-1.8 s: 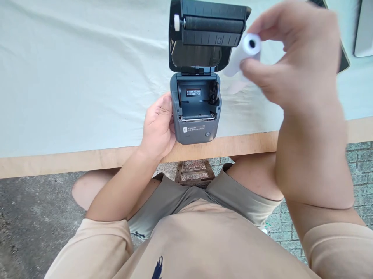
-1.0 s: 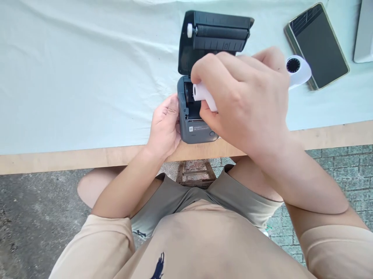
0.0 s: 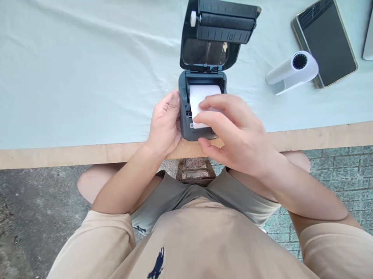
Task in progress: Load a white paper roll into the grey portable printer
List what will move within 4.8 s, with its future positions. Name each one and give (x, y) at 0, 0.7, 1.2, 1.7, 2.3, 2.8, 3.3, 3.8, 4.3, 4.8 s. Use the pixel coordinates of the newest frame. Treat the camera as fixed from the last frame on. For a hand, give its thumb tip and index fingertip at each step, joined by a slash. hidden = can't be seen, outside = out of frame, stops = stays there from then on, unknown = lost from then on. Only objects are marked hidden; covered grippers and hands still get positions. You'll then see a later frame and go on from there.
white paper roll with narrow core: (204, 99) (205, 104) hidden hidden hidden hidden (206, 104) (203, 105) (271, 68) (288, 39)
left hand: (178, 88)/(192, 97) (203, 123)/(193, 88) (201, 116)/(196, 96) (194, 106)/(194, 91) (172, 90)/(191, 94) (174, 88)/(190, 97) (176, 90)/(193, 89) (177, 90)/(192, 91) (175, 86)/(193, 90) (175, 87)/(193, 88)
right hand: (207, 131)/(195, 128) (245, 74)/(250, 36) (214, 102)/(215, 86) (210, 107)/(208, 72) (211, 104)/(208, 74) (212, 128)/(214, 67) (251, 49)/(258, 72) (207, 97)/(210, 100) (263, 93)/(266, 54) (270, 46)/(273, 36)

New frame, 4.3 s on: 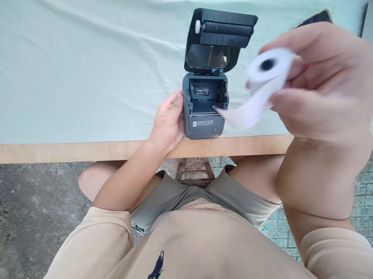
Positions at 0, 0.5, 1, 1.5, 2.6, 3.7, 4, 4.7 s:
white paper roll with narrow core: (269, 74) (285, 49) (247, 72) stops
thin white paper roll with wide black core: (290, 76) (290, 76) (290, 76) hidden hidden (206, 106) (208, 107) hidden
left hand: (180, 88)/(197, 92) (180, 88)/(197, 90) (180, 88)/(196, 90) (180, 89)/(197, 90) (180, 90)/(194, 91) (204, 119)/(198, 91) (204, 116)/(198, 90) (201, 105)/(199, 94)
right hand: (263, 96)/(266, 62) (270, 54)/(273, 45) (240, 89)/(249, 66) (259, 78)/(265, 44) unknown

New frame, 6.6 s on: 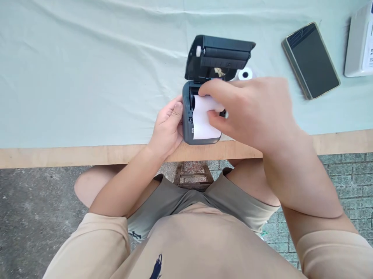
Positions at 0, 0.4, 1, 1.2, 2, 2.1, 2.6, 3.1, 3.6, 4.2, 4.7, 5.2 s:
white paper roll with narrow core: (244, 75) (244, 75) (244, 75) (244, 75) (245, 95) (211, 102) (203, 96) (201, 99) (206, 100) (208, 104) (209, 107) (204, 111)
thin white paper roll with wide black core: (206, 112) (230, 102) (281, 81) stops
left hand: (181, 98)/(196, 98) (180, 96)/(196, 96) (180, 96)/(196, 95) (180, 96)/(195, 97) (181, 96)/(196, 99) (180, 96)/(194, 103) (181, 96)/(194, 102) (183, 96)/(195, 104) (182, 95)/(197, 97) (181, 95)/(198, 95) (181, 97)/(197, 96) (195, 114)/(197, 99)

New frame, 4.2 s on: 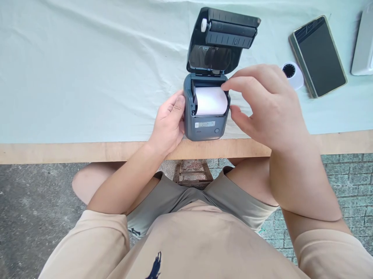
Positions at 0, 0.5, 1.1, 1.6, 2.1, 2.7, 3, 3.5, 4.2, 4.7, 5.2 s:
grey portable printer: (207, 100) (207, 100) (206, 101) (207, 101) (208, 107) (207, 109) (209, 108) (208, 105) (207, 103) stops
white paper roll with narrow core: (210, 101) (211, 103) (206, 107) (208, 109) hidden hidden hidden (212, 108) (209, 108) (231, 87) (260, 58)
left hand: (183, 90)/(200, 91) (183, 93)/(199, 92) (198, 110)/(200, 95) (207, 129)/(198, 90) (204, 121)/(199, 93) (187, 95)/(200, 95) (183, 91)/(199, 94) stops
right hand: (236, 104)/(223, 93) (229, 97)/(218, 90) (210, 127)/(213, 126) (245, 70)/(254, 12) (221, 99)/(217, 75) (214, 107)/(215, 78) (212, 120)/(216, 73) (243, 87)/(255, 67) (214, 103)/(209, 100) unknown

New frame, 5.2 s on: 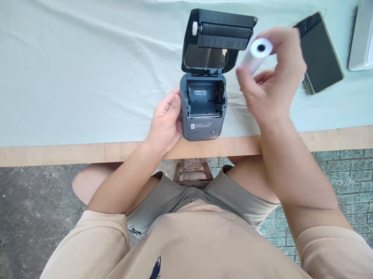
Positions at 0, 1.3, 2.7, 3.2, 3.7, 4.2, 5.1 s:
grey portable printer: (203, 100) (204, 100) (203, 100) (204, 106) (202, 108) (203, 107) (205, 102)
white paper roll with narrow core: (255, 56) (243, 67) stops
thin white paper roll with wide black core: hidden (255, 87) (204, 110) hidden hidden hidden (207, 107)
left hand: (178, 91)/(194, 92) (179, 92)/(193, 87) (200, 127)/(195, 91) (201, 127)/(196, 92) (198, 110)/(199, 94) (178, 91)/(193, 95) (182, 93)/(196, 89)
right hand: (243, 72)/(251, 48) (234, 92)/(235, 76) (214, 114)/(217, 106) (217, 99)/(215, 96) (212, 103)/(209, 96) (213, 107)/(208, 79) (216, 91)/(217, 97)

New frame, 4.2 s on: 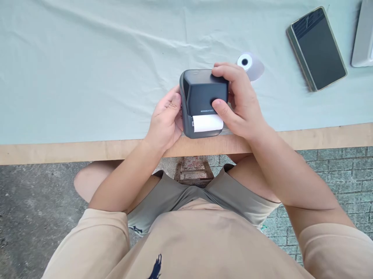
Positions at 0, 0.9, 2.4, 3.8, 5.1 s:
white paper roll with narrow core: (244, 65) (244, 65) (244, 65) hidden (205, 107)
thin white paper roll with wide black core: hidden (208, 103) (294, 50) (274, 68) (274, 68)
right hand: (214, 103)/(209, 75) (217, 87)/(219, 93) (262, 71)/(279, 50) unknown

